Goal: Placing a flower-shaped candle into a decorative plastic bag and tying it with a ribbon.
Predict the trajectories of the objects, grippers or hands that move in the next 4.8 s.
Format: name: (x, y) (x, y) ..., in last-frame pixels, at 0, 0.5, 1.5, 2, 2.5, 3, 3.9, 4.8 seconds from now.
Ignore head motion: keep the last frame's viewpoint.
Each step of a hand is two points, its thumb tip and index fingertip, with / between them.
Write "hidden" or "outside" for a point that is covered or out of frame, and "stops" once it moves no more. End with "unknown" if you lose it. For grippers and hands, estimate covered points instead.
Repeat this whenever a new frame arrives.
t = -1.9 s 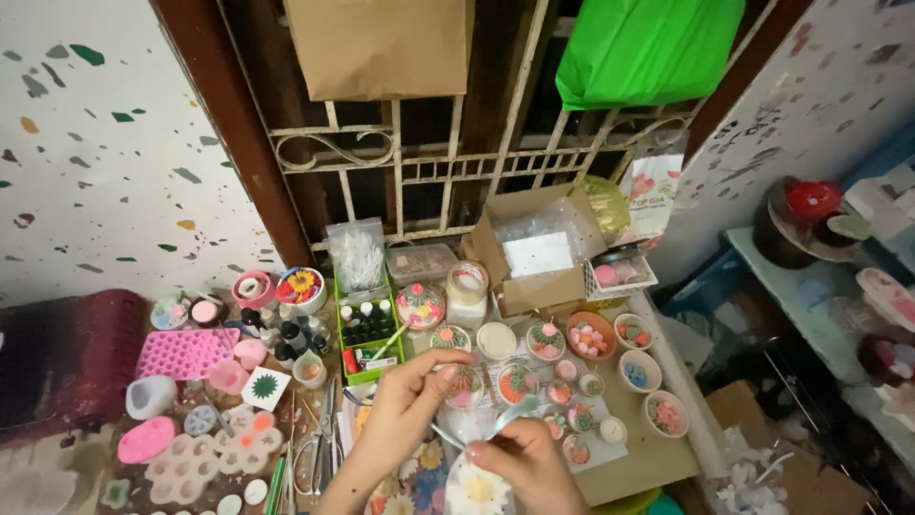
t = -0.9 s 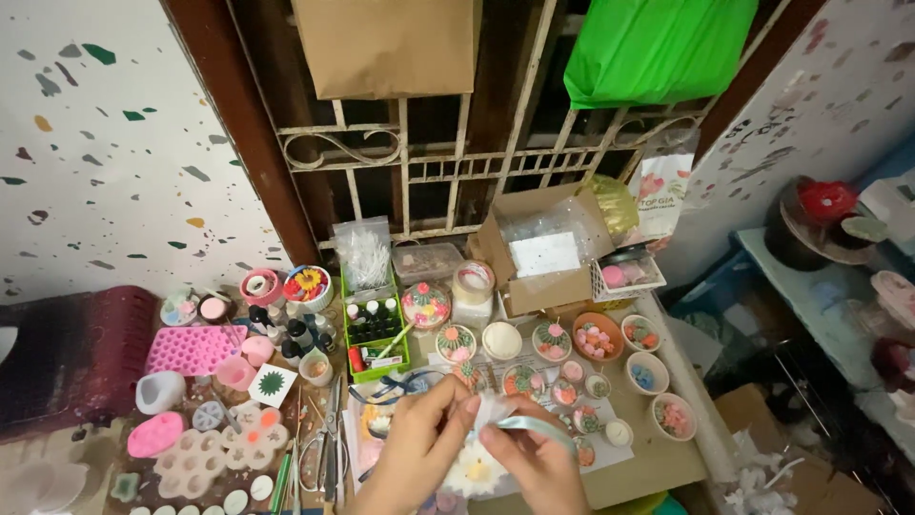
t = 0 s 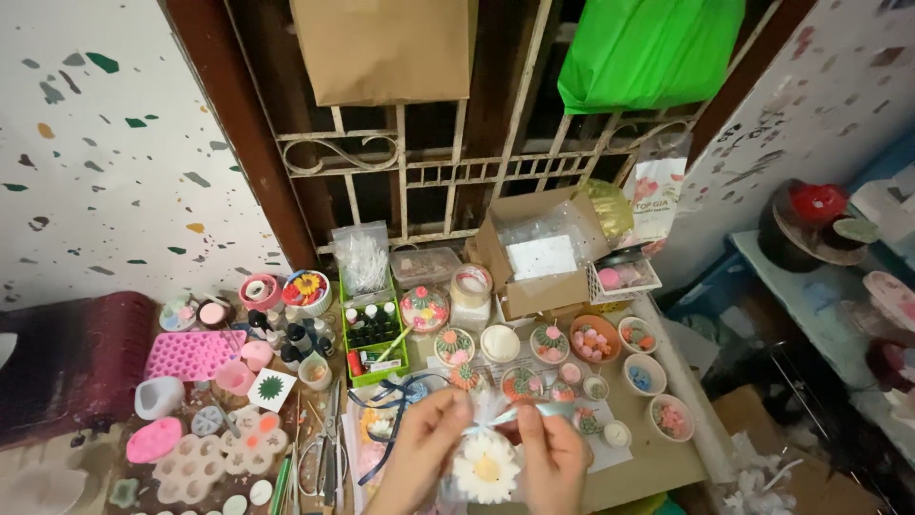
white daisy candle wrapped in clear plastic: (486, 466) (478, 436) (484, 454) (484, 444) (470, 429) (473, 439) (469, 437) (469, 426)
light blue ribbon: (503, 416) (485, 378) (501, 407) (492, 405) (481, 411) (487, 406) (476, 408) (470, 389)
left hand: (471, 410)/(472, 423) (466, 392)/(475, 396) (484, 426)/(490, 418) (479, 421)/(483, 413) (470, 401)/(470, 398) (469, 403)/(466, 394) (464, 397)/(464, 396) (440, 413)/(443, 410)
right hand: (528, 413)/(515, 413) (519, 443)/(515, 450) (508, 417)/(499, 413) (520, 396)/(508, 397) (501, 453)/(487, 430) (496, 436)/(492, 420) (487, 426)/(486, 411) (495, 392)/(488, 380)

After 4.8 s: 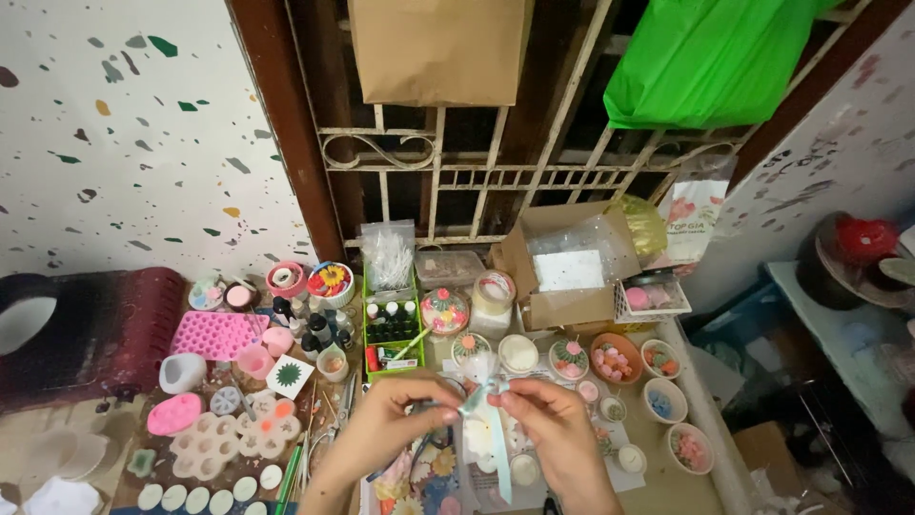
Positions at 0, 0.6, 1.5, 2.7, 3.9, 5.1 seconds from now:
white daisy candle wrapped in clear plastic: (483, 432) (479, 430) (485, 433) (488, 416) (480, 403) (498, 396)
light blue ribbon: (488, 395) (488, 399) (484, 394) (485, 385) (479, 371) (496, 371)
left hand: (457, 416)/(460, 413) (476, 397)/(472, 389) (475, 392)/(474, 355) (467, 377)/(456, 360) (483, 370)/(480, 363) (475, 368)/(474, 375)
right hand: (511, 400)/(504, 388) (506, 401)/(497, 388) (496, 400)/(491, 390) (511, 387)/(507, 383) (504, 402)/(505, 409) (515, 371)/(510, 366)

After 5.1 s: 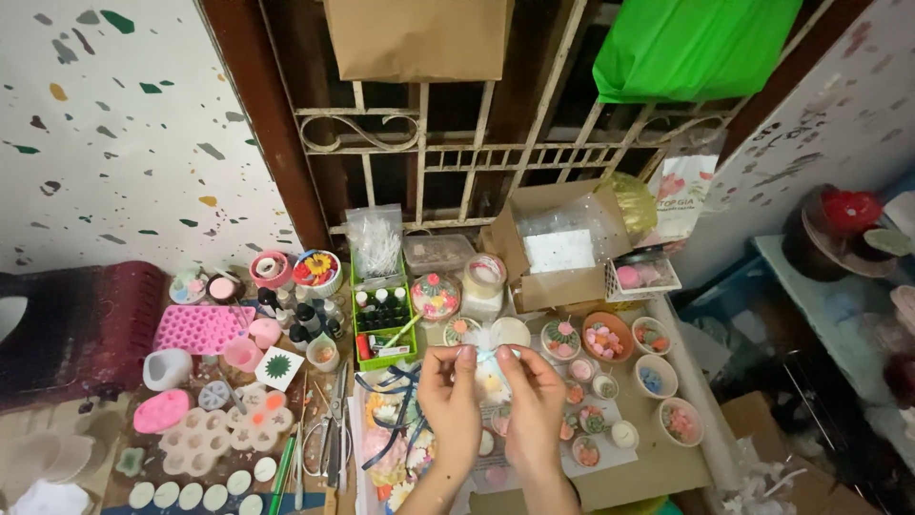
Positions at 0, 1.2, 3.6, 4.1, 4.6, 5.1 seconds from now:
white daisy candle wrapped in clear plastic: (490, 379) (491, 366) (392, 392) stops
light blue ribbon: (488, 355) (508, 339) (395, 367) stops
left hand: (467, 352)/(465, 360) (462, 379)/(458, 380) unknown
right hand: (506, 353)/(501, 349) (506, 357)/(505, 354) (590, 258)/(603, 257) (601, 263)/(604, 259) (591, 270)/(599, 267) (592, 265)/(595, 260)

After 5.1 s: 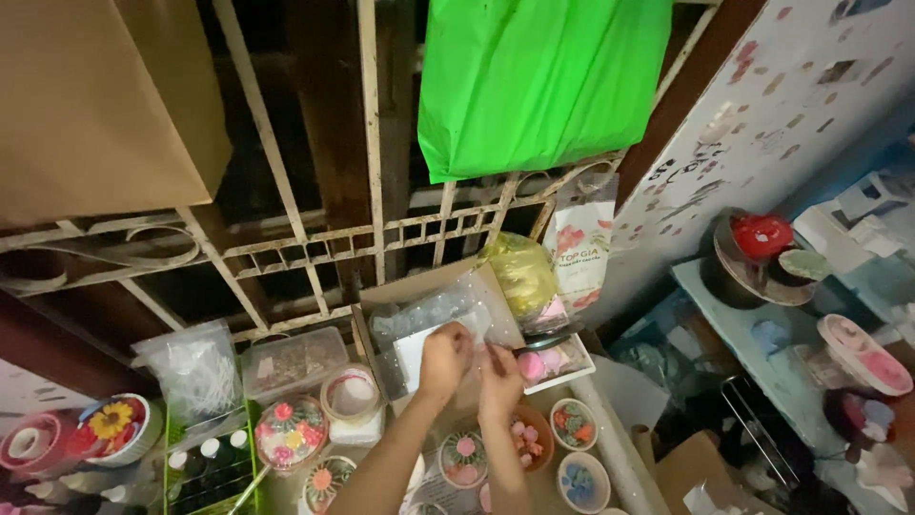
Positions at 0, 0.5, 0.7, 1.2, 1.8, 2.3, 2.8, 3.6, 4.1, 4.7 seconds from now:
clear dotted plastic bag: (480, 335) (366, 351) (333, 428) outside outside outside outside outside outside outside
left hand: (465, 340)/(464, 338) (333, 318)/(337, 320) (311, 412)/(311, 416) outside outside outside outside outside outside outside
right hand: (486, 355)/(490, 346) (465, 386)/(486, 373) (334, 498)/(379, 434) outside outside outside outside outside outside outside

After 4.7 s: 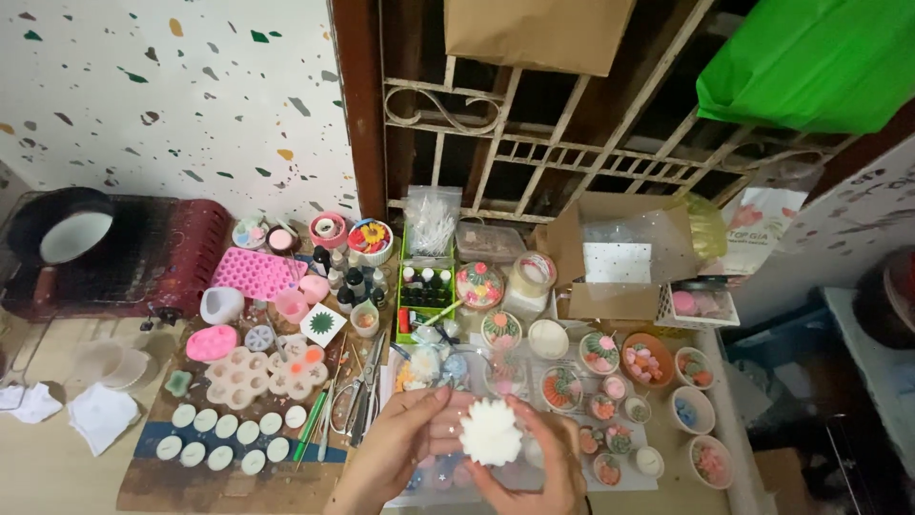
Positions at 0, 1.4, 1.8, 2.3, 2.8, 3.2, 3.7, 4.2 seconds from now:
clear dotted plastic bag: (483, 422) (476, 414) (472, 414) (471, 400) (496, 408) (496, 396) (502, 367) (507, 373)
white daisy candle: (490, 432) (474, 400) (470, 399) (472, 381) (499, 390) (509, 381) (506, 380) (512, 367)
left hand: (442, 390)/(473, 403) (470, 420)/(467, 384) (468, 414)/(462, 380) (453, 380)/(455, 355) (473, 385)/(476, 357) (460, 405)/(462, 395) (493, 411)/(490, 383) (477, 389)/(473, 352)
right hand: (473, 464)/(519, 403) (486, 431)/(488, 409) (470, 448)/(468, 420) (520, 473)/(513, 448) (502, 392)/(497, 381) (511, 382)/(510, 370) (504, 387)/(506, 378) (519, 370)/(514, 372)

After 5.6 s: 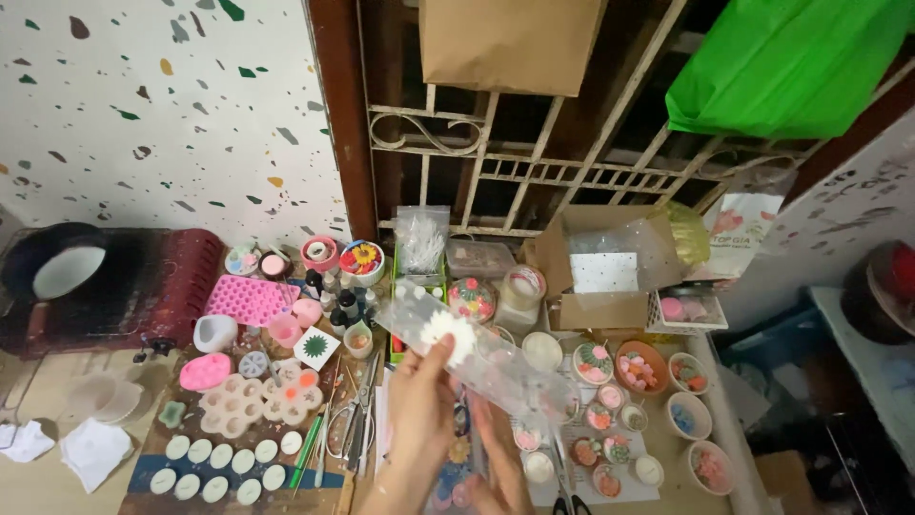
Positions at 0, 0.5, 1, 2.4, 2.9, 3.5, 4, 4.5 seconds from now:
clear dotted plastic bag: (475, 355) (452, 347) (483, 411) (500, 428) (497, 440) (453, 393) (470, 376) (438, 370)
white daisy candle: (448, 338) (428, 337) (490, 386) (497, 444) (492, 452) (449, 368) (437, 369) (412, 364)
left hand: (443, 340)/(440, 335) (421, 339)/(416, 339) (485, 386)/(479, 376) (495, 465)/(491, 445) (485, 467)/(486, 440) (444, 374)/(440, 363) (436, 372)/(440, 375) (408, 364)/(395, 348)
right hand: (469, 473)/(478, 404) outside/(545, 464) (550, 449)/(507, 437) (510, 420)/(541, 359) (530, 445)/(557, 380) (529, 436)/(493, 464) (443, 457)/(466, 378) (522, 448)/(529, 385)

